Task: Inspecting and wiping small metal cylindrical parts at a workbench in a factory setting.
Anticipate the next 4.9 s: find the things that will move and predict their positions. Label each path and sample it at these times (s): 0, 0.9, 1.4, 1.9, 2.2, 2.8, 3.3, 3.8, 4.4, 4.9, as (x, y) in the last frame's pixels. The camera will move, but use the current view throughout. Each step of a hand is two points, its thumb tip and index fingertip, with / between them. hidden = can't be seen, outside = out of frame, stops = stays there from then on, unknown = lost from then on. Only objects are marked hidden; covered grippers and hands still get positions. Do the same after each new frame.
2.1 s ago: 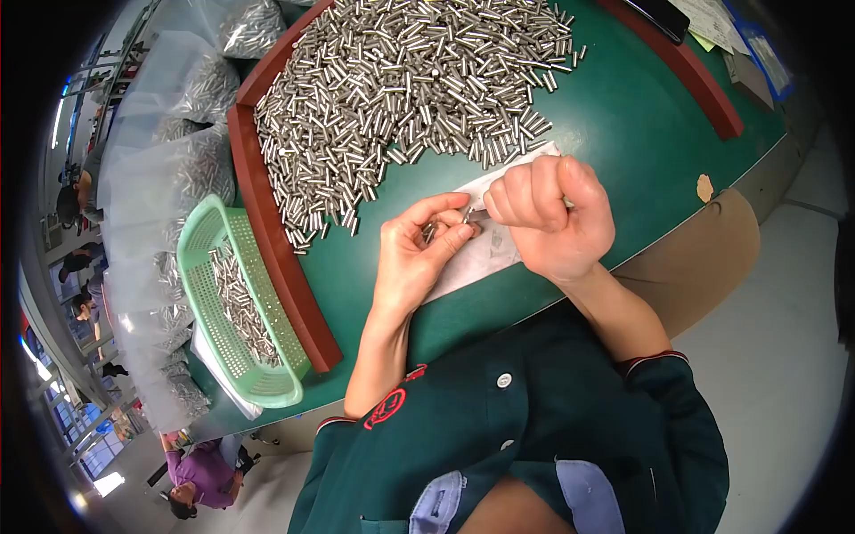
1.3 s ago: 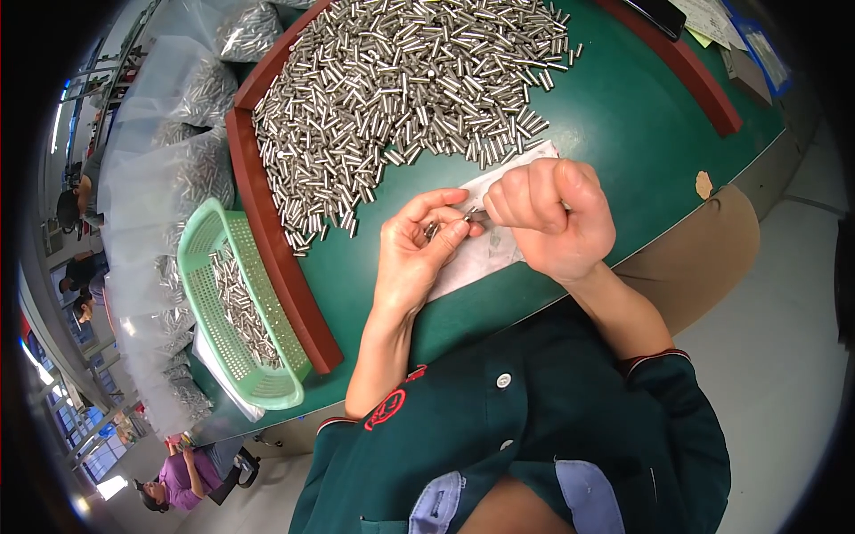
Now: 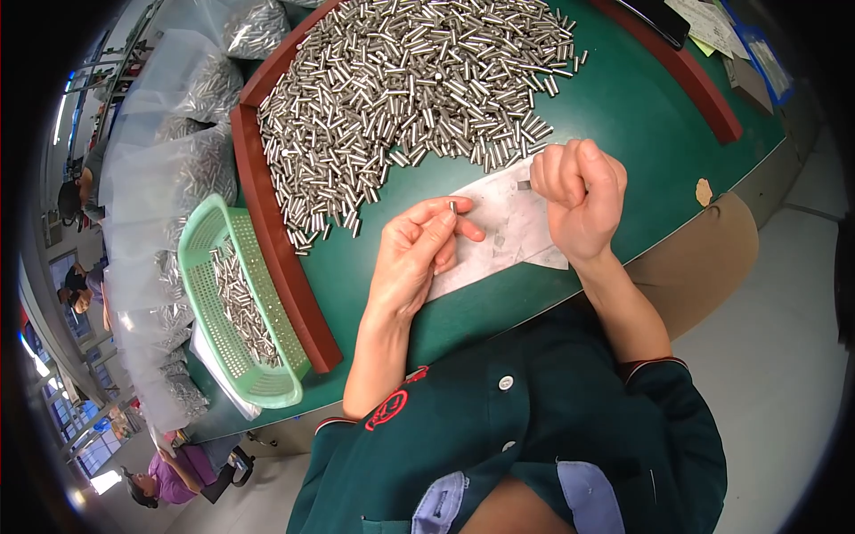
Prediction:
flat metal scraper blade: (524, 186) (525, 183) (526, 185) (528, 184) (530, 184) (510, 202) (493, 216) (490, 215) (486, 217) hidden
small steel pin: hidden hidden hidden (419, 199) (436, 204) (475, 226) (477, 226) (476, 227) (479, 225) (450, 223)
left hand: (444, 209)/(466, 206) (410, 190)/(396, 176) (415, 206)/(402, 204) (410, 202)/(410, 203) (427, 209)/(425, 211) (469, 232)/(459, 235) (470, 234)/(460, 235) (471, 234)/(463, 233) (472, 235)/(465, 232) (447, 223)/(452, 218)

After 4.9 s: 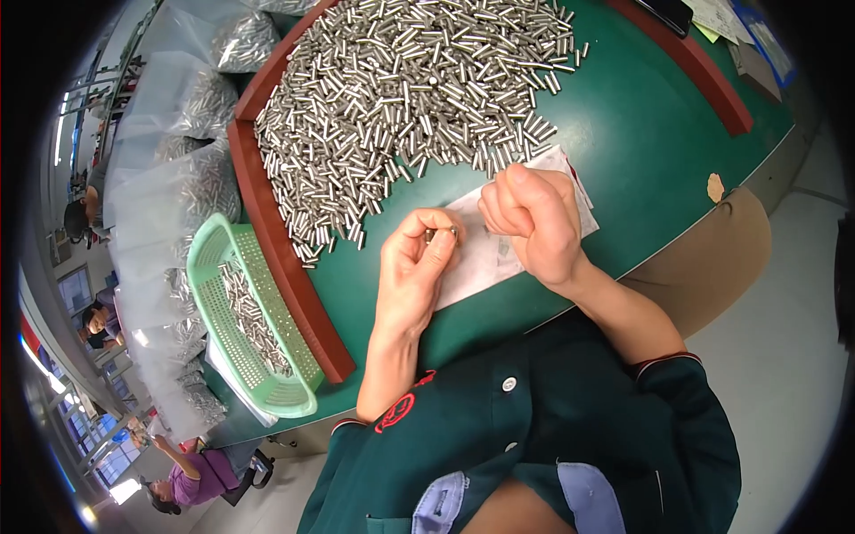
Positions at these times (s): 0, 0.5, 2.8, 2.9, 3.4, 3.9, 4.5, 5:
small steel pin: hidden hidden hidden hidden (416, 175) (424, 191) (420, 211) (406, 214)
left hand: (450, 231)/(455, 225) (430, 216)/(457, 211) (408, 184)/(408, 190) (412, 183)/(405, 184) (411, 184)/(404, 187) (426, 199)/(417, 192) (420, 214)/(415, 204) (391, 218)/(405, 211)

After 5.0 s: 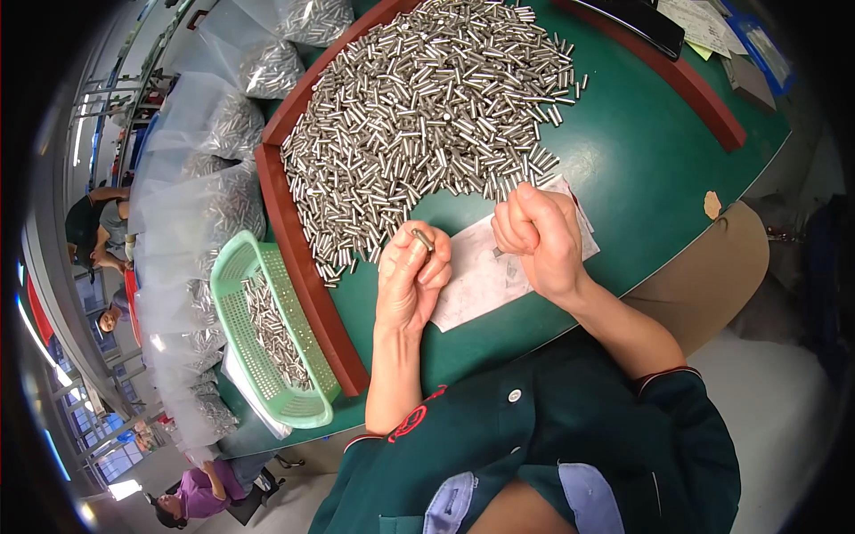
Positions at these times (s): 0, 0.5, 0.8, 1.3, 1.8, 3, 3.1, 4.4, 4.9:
flat metal scraper blade: (497, 251) (492, 250) (494, 251) (497, 250) (490, 249) (484, 257) (483, 257) (478, 258) (473, 260)
small steel pin: (422, 239) (436, 255) (465, 251) (480, 257) (477, 256) hidden hidden hidden hidden
left hand: (409, 242)/(422, 236) (424, 246)/(444, 253) (462, 257)/(470, 260) (470, 265)/(464, 260) (467, 264)/(462, 260) (371, 229)/(394, 240) (374, 228)/(393, 241) (465, 267)/(451, 261) (467, 266)/(455, 266)
right hand: (517, 188)/(534, 239) (515, 184)/(531, 240) (523, 184)/(537, 242) (537, 188)/(543, 246) (527, 187)/(534, 245) (500, 204)/(517, 255) (500, 205)/(517, 256) (505, 196)/(521, 246) (497, 205)/(513, 252)

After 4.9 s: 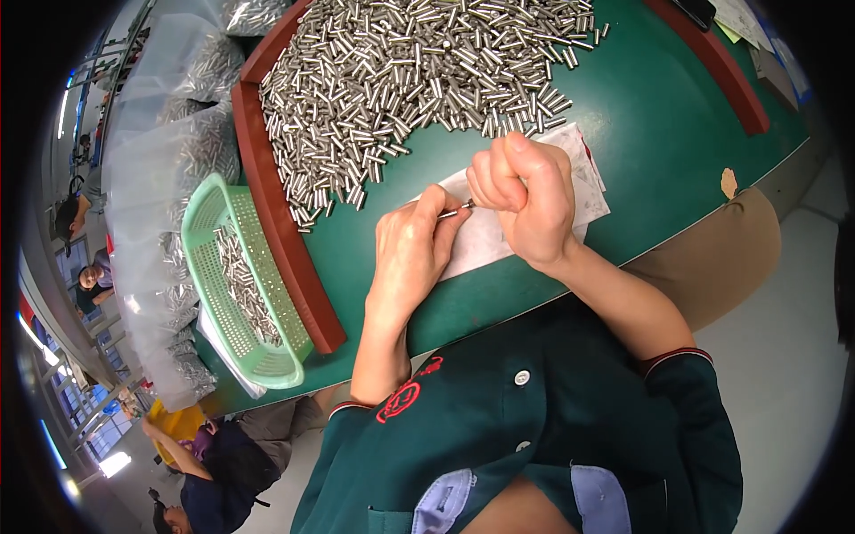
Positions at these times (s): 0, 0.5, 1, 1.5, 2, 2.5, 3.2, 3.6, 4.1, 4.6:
flat metal scraper blade: (470, 203) (478, 206) (476, 206) (473, 210) (471, 211) (474, 209) (479, 210) (480, 210) (481, 211) (489, 203)
small steel pin: (450, 214) (426, 194) (432, 191) hidden hidden hidden hidden hidden hidden hidden
small bunch of steel pins: hidden hidden hidden hidden hidden hidden (409, 180) (414, 173) (422, 198) (452, 207)
left hand: (460, 213)/(445, 213) (421, 192)/(432, 194) (414, 179)/(440, 173) (204, 299)/(194, 294) (377, 177)/(362, 176) (408, 183)/(405, 168) (402, 192)/(393, 184) (403, 184)/(399, 173) (426, 206)/(419, 196) (446, 216)/(443, 208)

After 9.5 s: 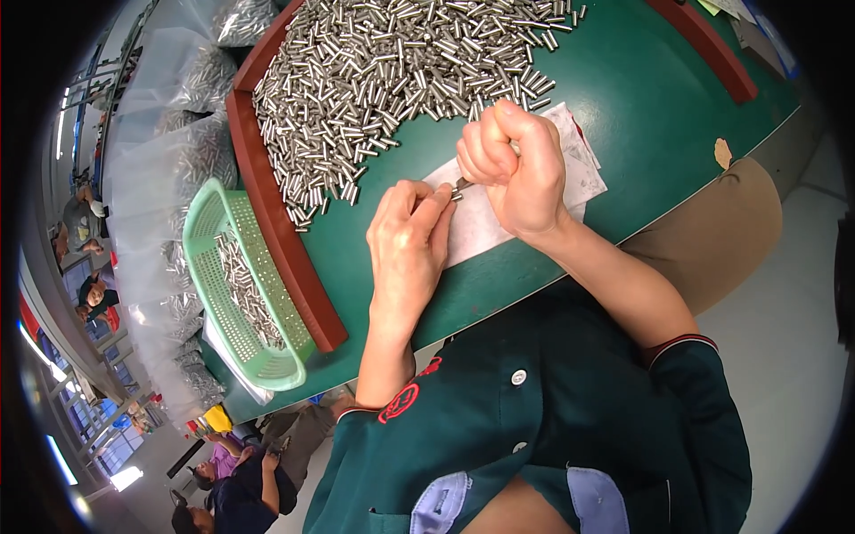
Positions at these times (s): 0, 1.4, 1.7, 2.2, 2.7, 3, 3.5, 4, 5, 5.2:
flat metal scraper blade: (464, 183) (573, 154) hidden hidden hidden hidden (537, 139) (524, 154) (511, 158) (509, 154)
small bunch of steel pins: hidden hidden hidden hidden (358, 187) (348, 181) (459, 174) stops
left hand: (446, 206)/(443, 196) (420, 217)/(415, 216) (244, 294)/(225, 288) (350, 200)/(343, 197) (357, 196)/(350, 198) (347, 193)/(339, 187) (451, 189)/(445, 182) (456, 199)/(442, 180) (452, 196)/(445, 183) (449, 194)/(443, 187)
right hand: (500, 105)/(513, 165) (565, 81)/(615, 139) unknown

